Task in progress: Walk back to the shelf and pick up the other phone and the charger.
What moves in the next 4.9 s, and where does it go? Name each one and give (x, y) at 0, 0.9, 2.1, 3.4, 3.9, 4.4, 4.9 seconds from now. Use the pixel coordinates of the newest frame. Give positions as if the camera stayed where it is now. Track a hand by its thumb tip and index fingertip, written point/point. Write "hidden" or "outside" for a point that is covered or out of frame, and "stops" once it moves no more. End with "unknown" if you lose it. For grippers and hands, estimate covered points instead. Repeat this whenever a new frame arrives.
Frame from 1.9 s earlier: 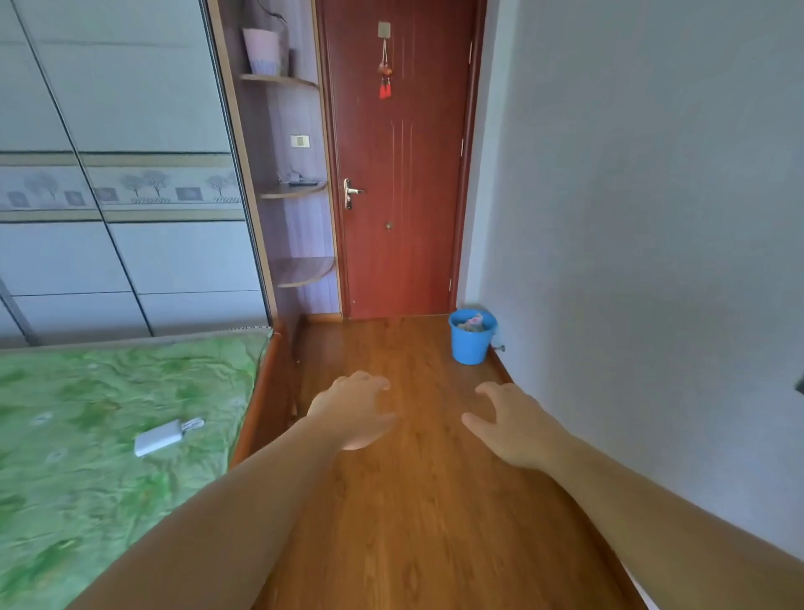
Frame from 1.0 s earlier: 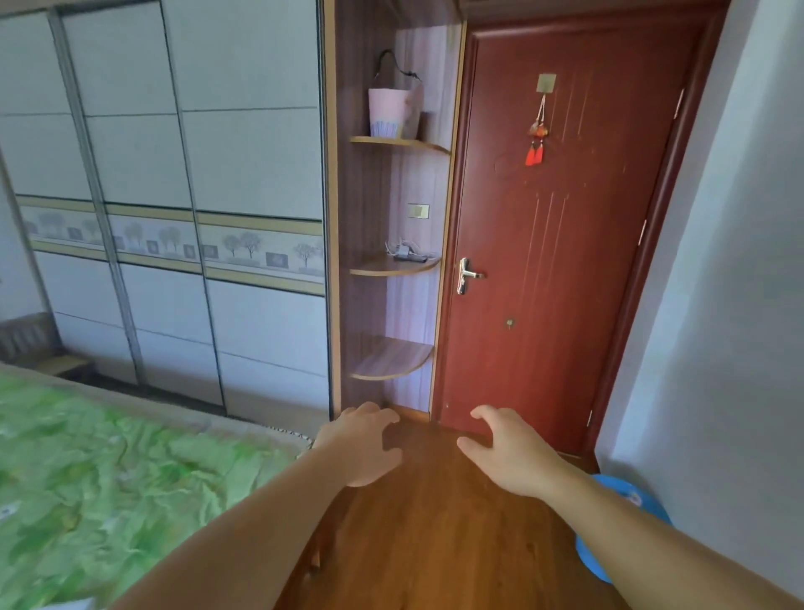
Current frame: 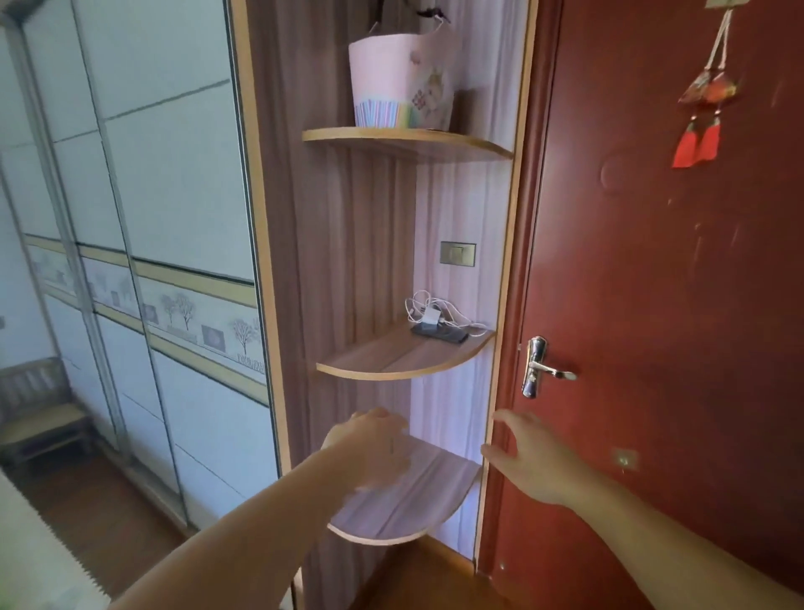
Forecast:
dark smartphone: (440, 333) (440, 333) (440, 333) (402, 320) (397, 313) (391, 301) (377, 287)
white charger with cable: (431, 317) (431, 317) (427, 317) (441, 326) (440, 327) (430, 297) (420, 277)
left hand: (410, 454)/(409, 422) (421, 326)/(422, 313) (428, 335)/(427, 324) (408, 326)/(398, 320) (404, 313)/(401, 326) (398, 300)/(396, 315) (389, 282)/(388, 296)
right hand: (481, 441)/(491, 409) (445, 314)/(448, 308) (423, 323)/(420, 317) (435, 323)/(435, 323) (436, 326)/(436, 327) (424, 298)/(422, 293) (409, 278)/(409, 271)

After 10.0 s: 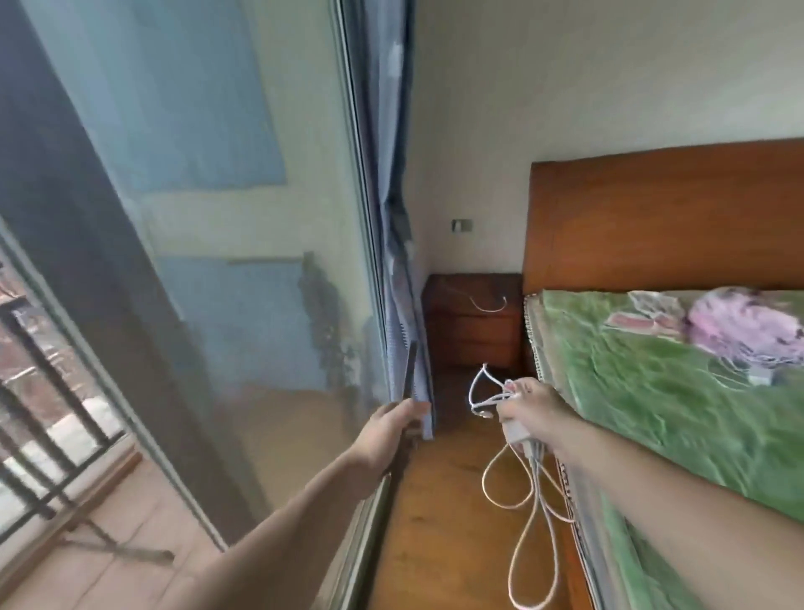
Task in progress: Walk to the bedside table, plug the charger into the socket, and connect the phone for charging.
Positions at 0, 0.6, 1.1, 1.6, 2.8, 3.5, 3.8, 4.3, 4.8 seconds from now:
dark smartphone: (406, 402) (433, 267) (444, 227) (443, 223) (434, 252) (436, 260) (437, 259) (445, 260) (444, 268)
white charger with cable: (516, 424) (514, 284) (510, 243) (504, 229) (477, 255) stops
left hand: (424, 406)/(418, 423) (447, 263)/(441, 276) (456, 224)/(447, 233) (453, 220)/(445, 225) (441, 253)/(433, 254) (443, 261)/(435, 262) (445, 260)/(436, 261) (451, 262)/(444, 261) (450, 269)/(443, 269)
right hand: (499, 417)/(501, 404) (504, 280)/(506, 273) (505, 239)/(505, 237) (499, 225)/(499, 224) (472, 257)/(475, 255) stops

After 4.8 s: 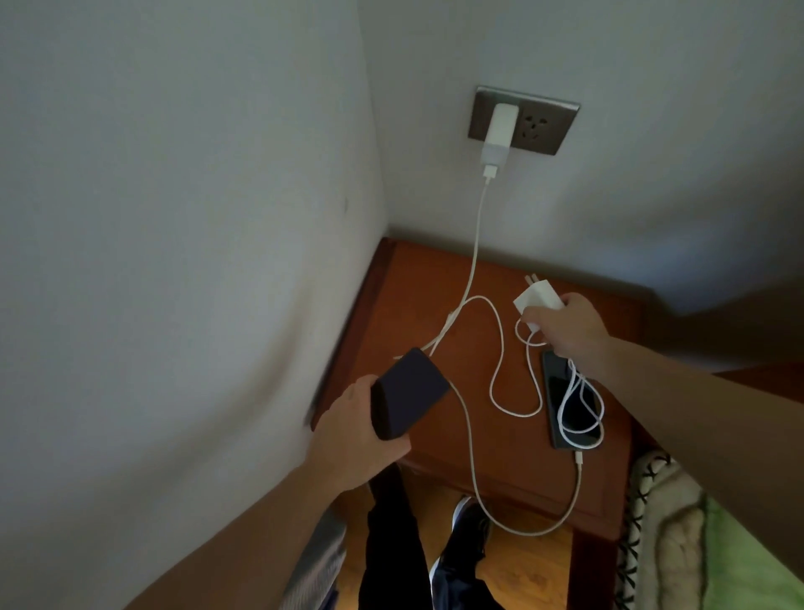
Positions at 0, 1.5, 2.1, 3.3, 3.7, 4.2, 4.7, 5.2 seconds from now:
white charger with cable: (539, 303) (554, 269) (551, 178) (529, 146) stops
left hand: (410, 438)/(392, 389) (469, 406)/(471, 405) (543, 219)/(558, 241) (536, 144)/(520, 179) (535, 141)/(522, 167) (542, 137)/(519, 169) (536, 153)/(514, 170) (521, 150)/(497, 170)
right hand: (520, 313)/(545, 305) (559, 269)/(542, 269) (540, 177)/(527, 201) (525, 136)/(506, 167) (526, 131)/(510, 159) (524, 135)/(509, 162) stops

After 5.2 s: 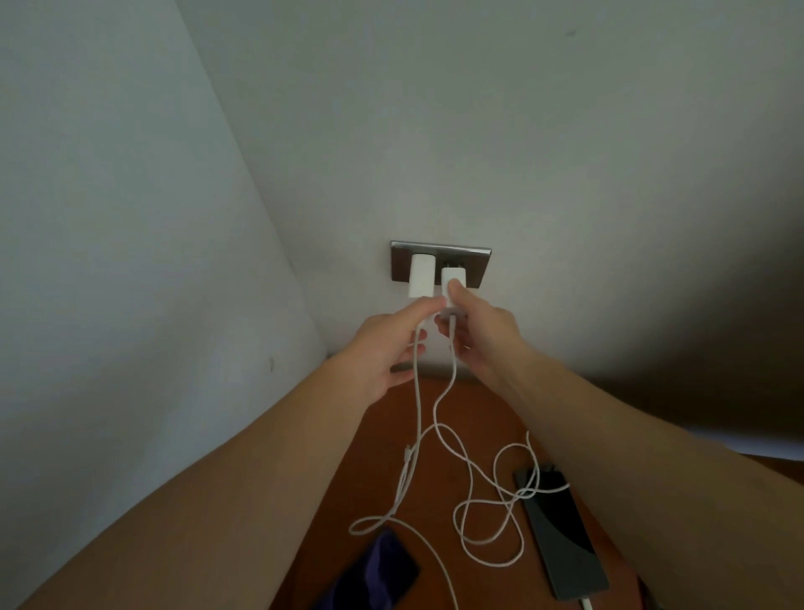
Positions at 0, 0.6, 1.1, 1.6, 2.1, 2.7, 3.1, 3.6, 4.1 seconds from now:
dark smartphone: (369, 580) (369, 580) (369, 580) (369, 580) (364, 591) (361, 609) (344, 608) (327, 608) (342, 598)
white charger with cable: (454, 289) (452, 280) (452, 285) (452, 285) (466, 485) (463, 514) (460, 494) (460, 484) (458, 577)
left hand: (446, 300)/(427, 317) (457, 301)/(443, 312) (404, 344)/(404, 344) (336, 514)/(343, 517) outside/(344, 557) outside/(341, 589) outside/(331, 599) (355, 599)/(310, 590) (319, 573)/(355, 590)
right hand: (449, 284)/(439, 306) (445, 273)/(439, 300) (482, 321)/(475, 345) (432, 519)/(422, 515) (419, 491)/(412, 510) (419, 549)/(455, 583) (394, 499)/(390, 498) (379, 503)/(385, 498) outside

